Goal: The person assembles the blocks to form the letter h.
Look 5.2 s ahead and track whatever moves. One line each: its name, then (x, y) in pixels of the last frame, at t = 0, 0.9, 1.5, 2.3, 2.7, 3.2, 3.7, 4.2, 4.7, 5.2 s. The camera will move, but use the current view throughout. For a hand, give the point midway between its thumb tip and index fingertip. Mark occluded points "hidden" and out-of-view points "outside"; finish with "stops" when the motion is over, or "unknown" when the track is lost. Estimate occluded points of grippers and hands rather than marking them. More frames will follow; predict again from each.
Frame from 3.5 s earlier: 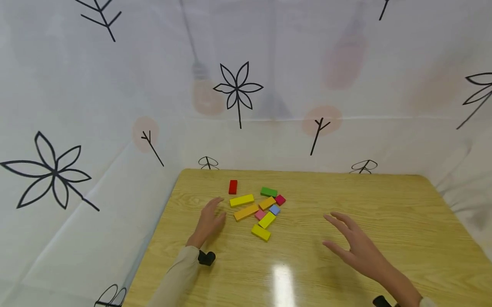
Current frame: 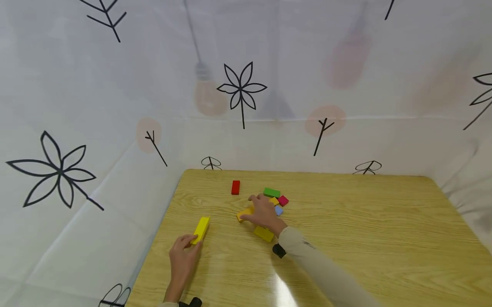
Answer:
long yellow block: (201, 230) (194, 239) (195, 244) (197, 249) stops
long orange block: (246, 213) (244, 213) (245, 214) (248, 212) (252, 210) (248, 207) (234, 210) (224, 213) (214, 218) (207, 220)
left hand: (206, 240) (200, 250) (202, 247) stops
right hand: (251, 210) (249, 211) (251, 214) (253, 213) (257, 211) (253, 208) (239, 211) (228, 214) (218, 219) (211, 221)

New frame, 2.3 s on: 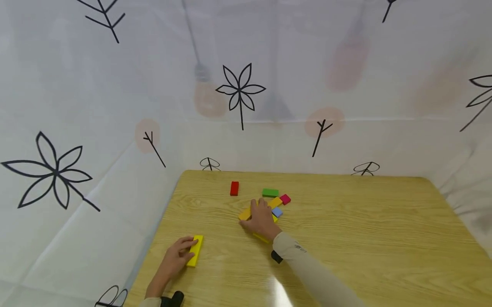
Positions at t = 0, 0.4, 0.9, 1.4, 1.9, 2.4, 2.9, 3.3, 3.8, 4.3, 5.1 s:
long orange block: (247, 213) (251, 211) (247, 209) (233, 212) (222, 214) (212, 219) (206, 222) stops
right hand: (252, 214) (255, 212) (251, 209) (238, 212) (227, 216) (217, 220) (210, 223) (207, 226) (208, 228) (215, 223) (235, 212)

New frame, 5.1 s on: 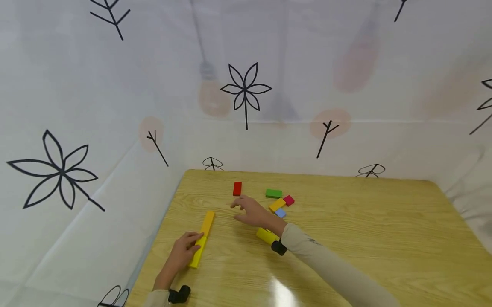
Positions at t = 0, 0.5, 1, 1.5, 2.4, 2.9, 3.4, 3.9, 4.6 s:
short yellow block: (266, 236) (266, 236) (266, 236) (266, 236) (264, 240) (262, 241) (261, 240) (260, 240) (252, 226)
right hand: (239, 214) (251, 218) (261, 224) (269, 233) (271, 240) (268, 244) (266, 245) (265, 245) (257, 232)

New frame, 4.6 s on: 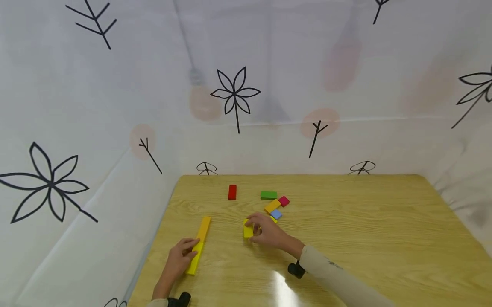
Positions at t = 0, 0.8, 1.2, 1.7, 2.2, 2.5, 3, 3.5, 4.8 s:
short yellow block: (248, 229) (232, 217) (226, 217) (215, 212) (209, 208) stops
right hand: (254, 234) (237, 223) (230, 222) (221, 215) (214, 211) (213, 212) (214, 214) (226, 205) (239, 193)

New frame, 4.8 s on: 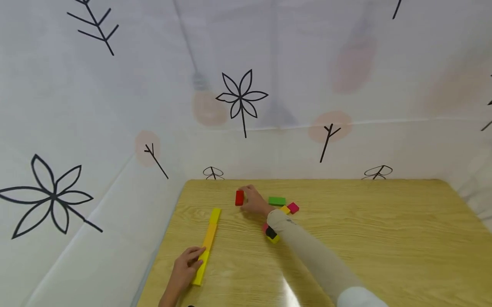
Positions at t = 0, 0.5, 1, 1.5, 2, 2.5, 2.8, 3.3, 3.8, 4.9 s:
red rectangular block: (240, 198) (239, 199) (235, 198) (225, 200) (218, 201) stops
right hand: (247, 199) (245, 199) (241, 201) (231, 203) (223, 203) (223, 204) (224, 205) (224, 206) (236, 205) (266, 219)

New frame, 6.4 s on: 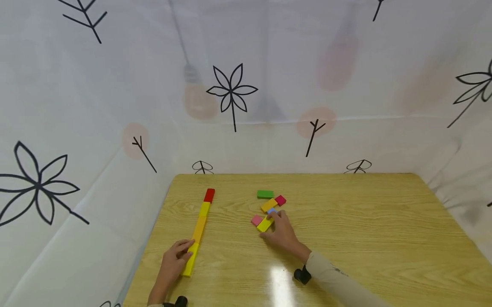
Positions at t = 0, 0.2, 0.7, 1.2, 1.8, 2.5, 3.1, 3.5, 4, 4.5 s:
short yellow block: (265, 224) (265, 224) (264, 228) (261, 231) (247, 247) (235, 260) (231, 265) stops
right hand: (270, 228) (270, 228) (271, 234) (268, 237) (253, 253) (241, 265) (237, 271) (237, 271) (237, 272) (244, 256)

